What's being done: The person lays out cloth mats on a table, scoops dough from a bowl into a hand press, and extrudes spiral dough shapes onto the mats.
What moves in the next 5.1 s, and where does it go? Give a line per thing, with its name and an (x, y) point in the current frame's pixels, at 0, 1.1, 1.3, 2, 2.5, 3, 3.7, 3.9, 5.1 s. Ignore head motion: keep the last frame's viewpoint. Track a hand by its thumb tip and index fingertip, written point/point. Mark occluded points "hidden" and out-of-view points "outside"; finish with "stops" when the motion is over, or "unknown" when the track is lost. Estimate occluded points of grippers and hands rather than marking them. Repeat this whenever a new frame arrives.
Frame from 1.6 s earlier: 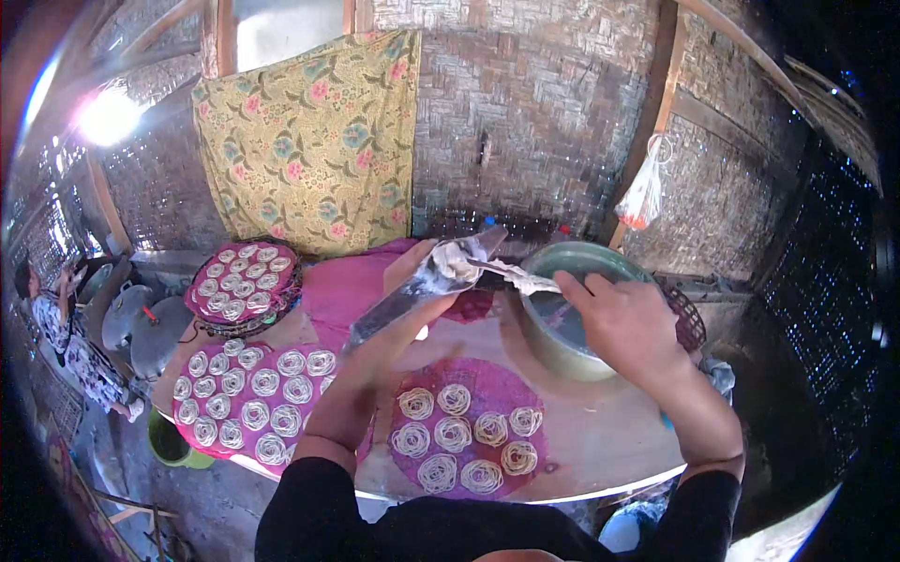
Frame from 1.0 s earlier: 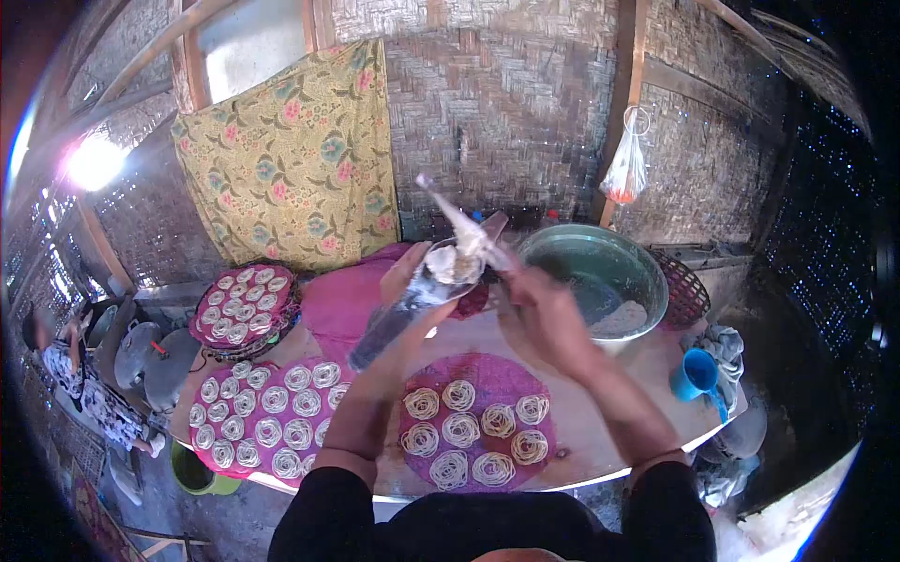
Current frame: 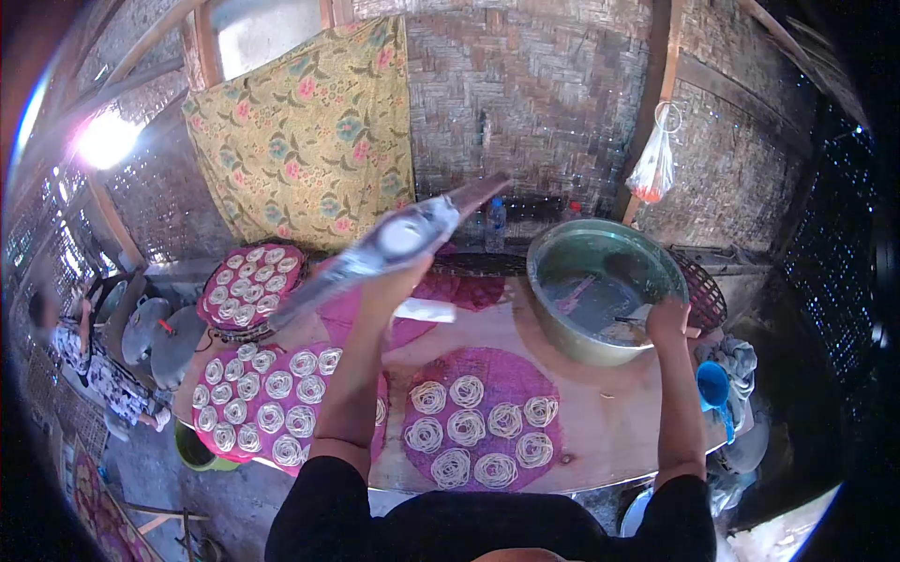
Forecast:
wooden press handle with brass barrel: (399, 239) (472, 414) (478, 429) (443, 342) (437, 326) (431, 326) (460, 337) (457, 331) (498, 352)
wooden press handle with white plunger: (408, 309) (483, 354) (479, 388) (480, 313) (450, 305) (445, 309) (474, 315) (467, 309) (514, 335)
left hand: (424, 236)/(419, 225) (499, 433)/(500, 419) (518, 459)/(519, 449) (383, 257)/(411, 256) (364, 284)/(378, 282) (353, 277)/(367, 277) (369, 286)/(381, 288) (366, 296)/(376, 296) (429, 289)/(450, 295)
right hand: (649, 317)/(654, 312) (487, 404)/(477, 325) (481, 426)/(476, 370) (516, 315)/(487, 373) (461, 299)/(478, 336) (458, 304)/(477, 333) (484, 299)/(462, 334) (477, 315)/(455, 338) (541, 341)/(544, 381)

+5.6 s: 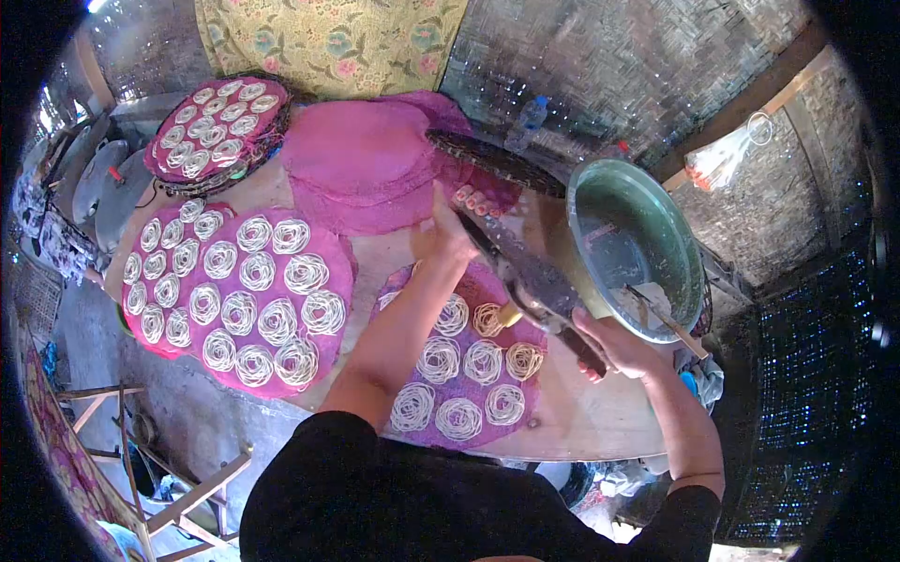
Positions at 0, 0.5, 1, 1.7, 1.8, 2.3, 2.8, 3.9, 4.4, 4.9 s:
wooden press handle with brass barrel: (523, 298) (529, 304) (532, 293) (324, 401) (312, 431) (357, 414) (506, 265) (518, 255) (485, 221) (423, 219)
wooden press handle with white plunger: (543, 281) (546, 286) (537, 276) (314, 361) (298, 387) (361, 369) (511, 244) (528, 240) (492, 208) (444, 186)
left hand: (435, 179)/(458, 200) (448, 183)/(468, 203) (438, 191)/(451, 210) (112, 243)/(150, 309) (85, 290)/(141, 368) (162, 246)/(200, 306) (408, 161)/(440, 168) (414, 158)/(439, 170) (368, 161)/(390, 170) (217, 66)/(261, 79)
right hand: (581, 309)/(581, 355) (580, 319)/(582, 356) (569, 289)/(526, 296) (581, 280)/(598, 248) (589, 271)/(603, 241) (577, 265)/(577, 239) (546, 255)/(546, 300) (576, 244)/(557, 282) (499, 255)/(483, 264) (547, 238)/(509, 220)

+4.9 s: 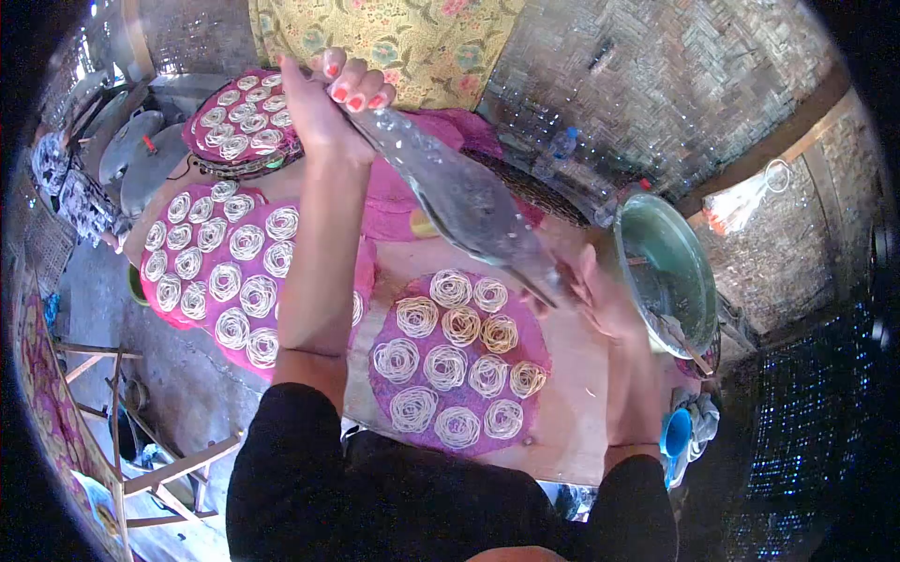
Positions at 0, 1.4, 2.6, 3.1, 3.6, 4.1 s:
wooden press handle with brass barrel: (457, 228) (409, 303) (412, 140) (402, 140) (405, 150) (581, 247)
wooden press handle with white plunger: (471, 204) (688, 383) (434, 191) stops
wooden-handled spatula: (685, 346) hidden (687, 322) (671, 328) (676, 310) (670, 293)
left hand: (285, 58)/(328, 78) (443, 350)/(450, 317) (435, 158)/(430, 144) (426, 159)/(423, 152) (435, 165)/(428, 163) (595, 232)/(585, 211)
right hand: (565, 258)/(532, 240) (788, 334)/(787, 314) (709, 329)/(710, 328) (679, 332)/(683, 331) (690, 320)/(684, 323) (723, 321)/(699, 325)

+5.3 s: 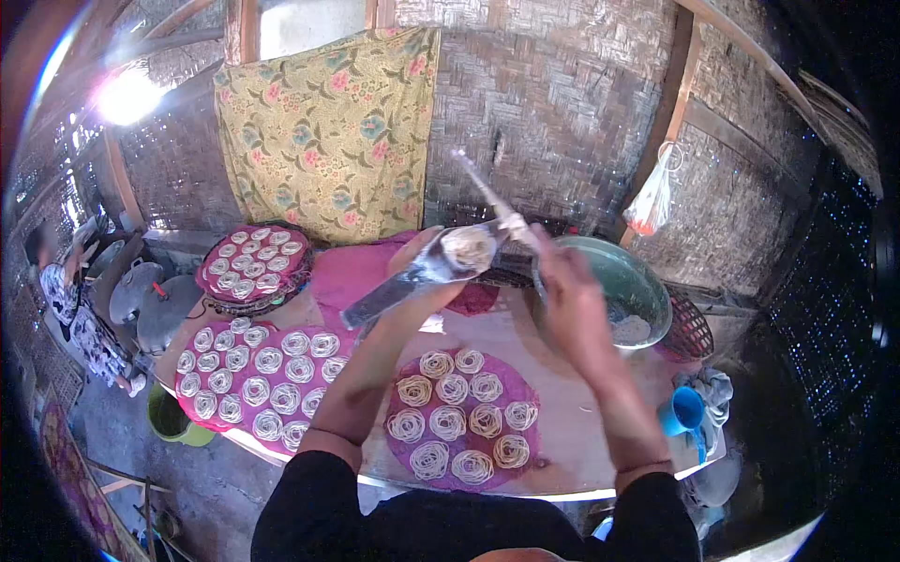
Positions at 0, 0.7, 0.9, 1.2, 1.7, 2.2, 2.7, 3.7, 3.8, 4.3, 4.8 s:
wooden press handle with brass barrel: (457, 256) (465, 254) (459, 248) (403, 222) (435, 348) (461, 415) (478, 439) (606, 397) (614, 398) (616, 391) (613, 388)
wooden press handle with white plunger: (429, 323) (429, 323) (429, 323) (464, 325) (548, 338) (518, 379) (520, 421) (655, 413) (655, 415) (657, 408) (657, 405)
wooden-handled spatula: (512, 222) (501, 291) (591, 281) (646, 336) stops
round pink cloth mat: (357, 274) (357, 274) (357, 274) (357, 274) (357, 274) (357, 274) (357, 274) (357, 274) (357, 274) (366, 259) (365, 297)
left hand: (435, 236)/(449, 224) (470, 258)/(460, 237) (462, 255)/(449, 231) (423, 233)/(424, 233) (451, 343)/(443, 321) (478, 449)/(482, 419) (492, 462)/(500, 437) (389, 313)/(378, 294) (387, 308)/(375, 289) (390, 296)/(386, 297) (312, 305)/(297, 301)
right hand: (547, 286)/(538, 249) (538, 318)/(531, 309) (611, 304)/(611, 294) (556, 319)/(537, 311) (556, 333)/(528, 322) (504, 434)/(508, 355) (550, 453)/(510, 454) (617, 460)/(586, 424) (620, 459)/(590, 423) (621, 445)/(591, 415) (621, 447)/(592, 413)

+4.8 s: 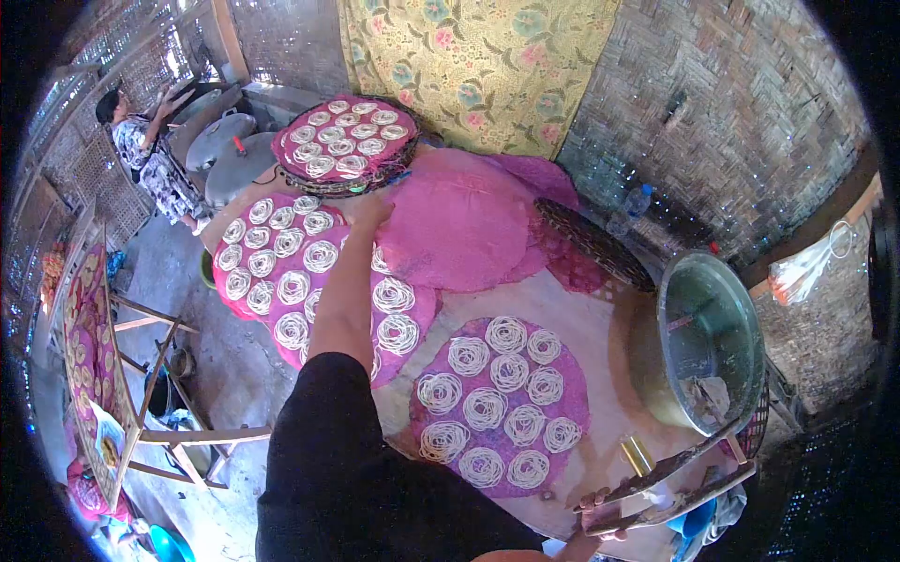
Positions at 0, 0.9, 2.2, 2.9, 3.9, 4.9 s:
wooden press handle with brass barrel: (661, 469) (666, 475) (659, 478) (488, 482) (421, 420) (427, 408)
wooden press handle with white plunger: (681, 506) (678, 512) (674, 511) (569, 467) (472, 392) (470, 386)
round pink cloth mat: (456, 228) (500, 479) (502, 437) (468, 434) stops
left hand: (395, 206)/(379, 196) (599, 338)/(648, 303) (431, 397)/(442, 368) (517, 432)/(600, 366) (374, 266)/(393, 276) (377, 262)/(390, 275)
right hand: (623, 535)/(626, 479) (624, 544)/(632, 482) (629, 541)/(629, 483) (518, 531)/(451, 497) (470, 464)/(468, 479) (468, 446)/(463, 451)

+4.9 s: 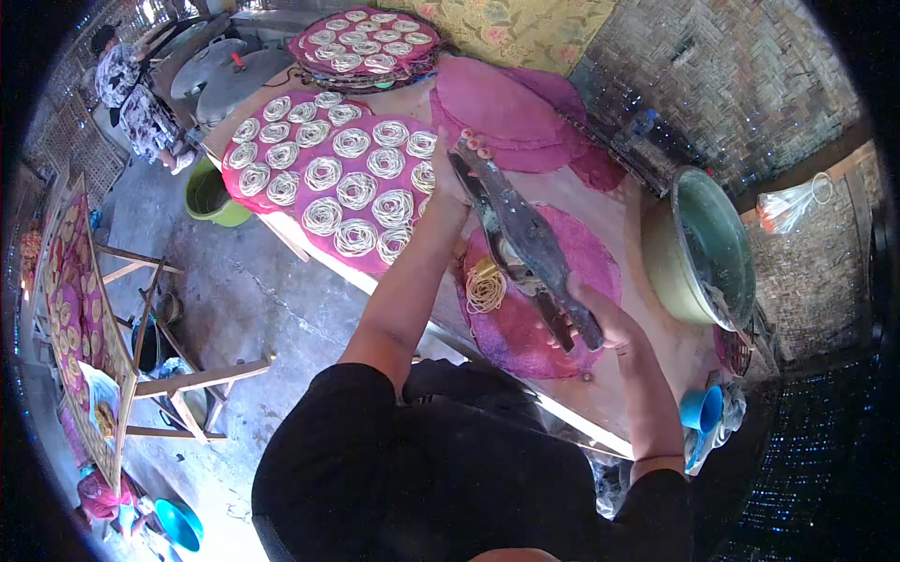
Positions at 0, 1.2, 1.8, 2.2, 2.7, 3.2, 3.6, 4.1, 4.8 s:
wooden press handle with brass barrel: (506, 260) (334, 332) (320, 349) (317, 343) (339, 329) (376, 318) (533, 217) (522, 202) (534, 220)
wooden press handle with white plunger: (534, 246) (346, 347) (335, 368) (332, 362) (351, 348) (385, 306) (577, 199) (540, 183) (549, 202)
left hand: (444, 126)/(462, 135) (170, 187)/(237, 289) (155, 223)/(224, 328) (153, 223)/(221, 324) (179, 199)/(239, 299) (224, 140)/(277, 221) (468, 57)/(521, 85) (448, 98)/(471, 108) (451, 112)/(476, 123)
right hand: (563, 283)/(542, 304) (489, 327)/(482, 317) (481, 319)/(480, 310) (494, 310)/(500, 304) (529, 293)/(519, 278) (526, 290)/(522, 275) (611, 250)/(563, 276) (572, 212)/(567, 254) (581, 228)/(581, 268)

